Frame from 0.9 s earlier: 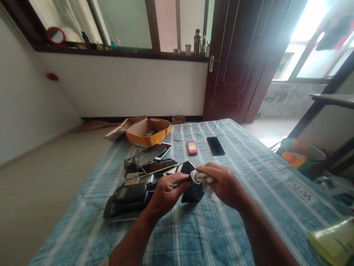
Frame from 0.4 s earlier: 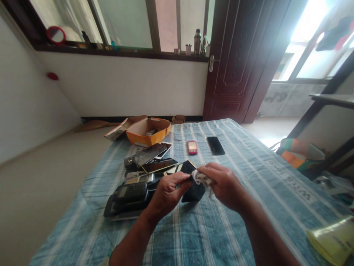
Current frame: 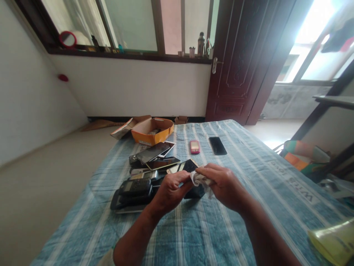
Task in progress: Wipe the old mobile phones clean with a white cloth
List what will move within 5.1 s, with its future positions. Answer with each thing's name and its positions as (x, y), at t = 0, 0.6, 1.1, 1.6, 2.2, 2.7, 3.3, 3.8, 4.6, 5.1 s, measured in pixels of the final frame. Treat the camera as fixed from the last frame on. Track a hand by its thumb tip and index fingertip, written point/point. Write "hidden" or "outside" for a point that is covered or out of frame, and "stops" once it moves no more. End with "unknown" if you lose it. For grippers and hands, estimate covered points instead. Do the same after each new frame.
black smartphone: (194, 189) (194, 190) (189, 196) (191, 191) (188, 197) (192, 192) (190, 195) (188, 196) (189, 194) (191, 191)
white cloth: (201, 181) (207, 179) (189, 186) (201, 183) (188, 186) (206, 182) (194, 184) (187, 185) (189, 183) (201, 180)
left hand: (196, 181)/(194, 189) (191, 184)/(194, 185) (192, 188)/(192, 194) (190, 187)/(194, 189) (191, 188)/(189, 197) (188, 188)/(194, 190) (190, 188)/(191, 194) (189, 187)/(190, 193) stops
right hand: (205, 178)/(194, 177) (209, 177)/(199, 178) (197, 182)/(187, 182) (207, 180)/(194, 180) (196, 184)/(185, 181) (209, 179)/(198, 181) (200, 181)/(188, 184) (196, 182)/(184, 182) (196, 182)/(184, 181) (203, 179)/(191, 177)

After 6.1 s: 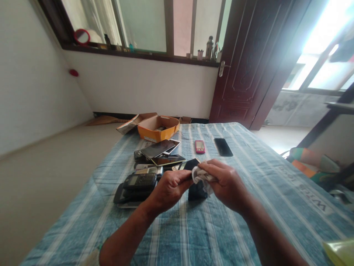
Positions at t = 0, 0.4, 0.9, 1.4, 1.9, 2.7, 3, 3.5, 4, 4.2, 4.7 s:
white cloth: (202, 177) (203, 178) (201, 175) (209, 176) (200, 177) (204, 175) (205, 177) (205, 175) (209, 175) (214, 173) (211, 171)
left hand: (197, 180)/(198, 186) (197, 181)/(200, 185) (197, 181)/(200, 184) (196, 181)/(200, 183) (197, 181)/(200, 184) (197, 180)/(199, 183) (197, 181)/(201, 182) (196, 179)/(198, 182) (196, 179)/(200, 181) (195, 179)/(199, 181) (194, 178)/(200, 177)
right hand: (207, 175)/(197, 171) (208, 175)/(196, 175) (205, 174)/(196, 171) (212, 174)/(199, 172) (205, 174)/(195, 171) (207, 173)/(196, 169) (208, 175)/(197, 174) (208, 173)/(198, 171) (212, 172)/(200, 172) (215, 171)/(205, 171) (210, 170)/(201, 164)

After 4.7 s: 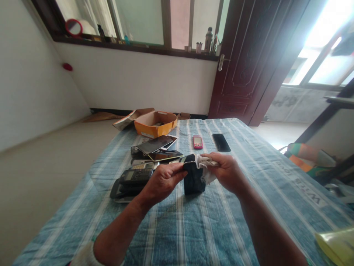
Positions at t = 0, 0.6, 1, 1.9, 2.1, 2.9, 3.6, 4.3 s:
black smartphone: (194, 179) (191, 184) (192, 183) (193, 182) (195, 181) (189, 183) (190, 180) (198, 167)
white cloth: (207, 166) (191, 171) (201, 169) (201, 170) (208, 170) (193, 160) (196, 172) (207, 154)
left hand: (189, 173)/(195, 172) (193, 175)/(192, 180) (191, 175)/(196, 176) (193, 175)/(197, 175) (190, 175)/(195, 177) (190, 174)/(193, 177) (190, 171)/(195, 169) (195, 161)/(199, 160)
right hand: (205, 165)/(197, 160) (197, 169)/(188, 168) (206, 167)/(195, 164) (207, 168)/(196, 167) (210, 167)/(200, 166) (197, 171)/(185, 163) (201, 167)/(188, 160) (215, 159)/(205, 144)

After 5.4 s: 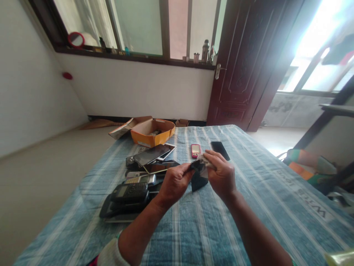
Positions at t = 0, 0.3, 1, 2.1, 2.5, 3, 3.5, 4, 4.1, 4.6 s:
black smartphone: (197, 176) (193, 172) (190, 180) (195, 193) (194, 189) (205, 182) (209, 180) (201, 184) (202, 183) (208, 181)
white cloth: (204, 164) (205, 168) (210, 180) (202, 186) (199, 181) (187, 188) (188, 186) (218, 178) (221, 177) (188, 190)
left hand: (195, 171)/(199, 170) (189, 173)/(191, 171) (184, 189)/(185, 191) (190, 192)/(193, 190) (189, 189)/(192, 189) (186, 188)/(188, 191) (189, 188)/(190, 187) stops
right hand: (211, 164)/(201, 156) (203, 165)/(197, 160) (210, 179)/(203, 183) (214, 185)/(208, 190) (209, 181)/(202, 185) (190, 192)/(185, 191) (193, 185)/(190, 189) (219, 174)/(213, 176) (223, 173)/(216, 176) (192, 188)/(189, 192)

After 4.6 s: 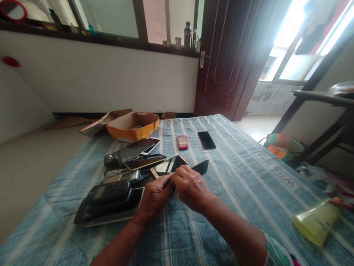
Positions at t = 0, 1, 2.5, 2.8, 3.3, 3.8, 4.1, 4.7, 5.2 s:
black smartphone: (194, 171) (183, 178) (183, 178) (187, 176) (186, 177) (184, 179) (186, 177) (184, 179) (186, 176)
white cloth: (174, 183) (182, 170) (190, 177) (203, 170) (197, 174) (193, 178) (202, 172) (191, 179) (199, 172)
right hand: (178, 181)/(176, 185) (190, 171)/(187, 176) (192, 172)/(186, 176) (206, 164)/(199, 169) (200, 170)/(196, 175) (196, 172)/(190, 178) (204, 167)/(199, 174) (193, 173)/(187, 177) (201, 167)/(196, 174)

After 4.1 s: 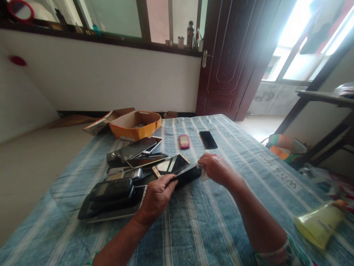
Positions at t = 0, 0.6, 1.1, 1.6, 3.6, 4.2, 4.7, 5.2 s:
white cloth: (203, 171) (192, 178) (201, 171) (193, 178) hidden (195, 176) (210, 164) (202, 166)
right hand: (205, 166)/(200, 173) (194, 172)/(188, 176) (203, 166)/(197, 173) (195, 173)/(190, 178) unknown

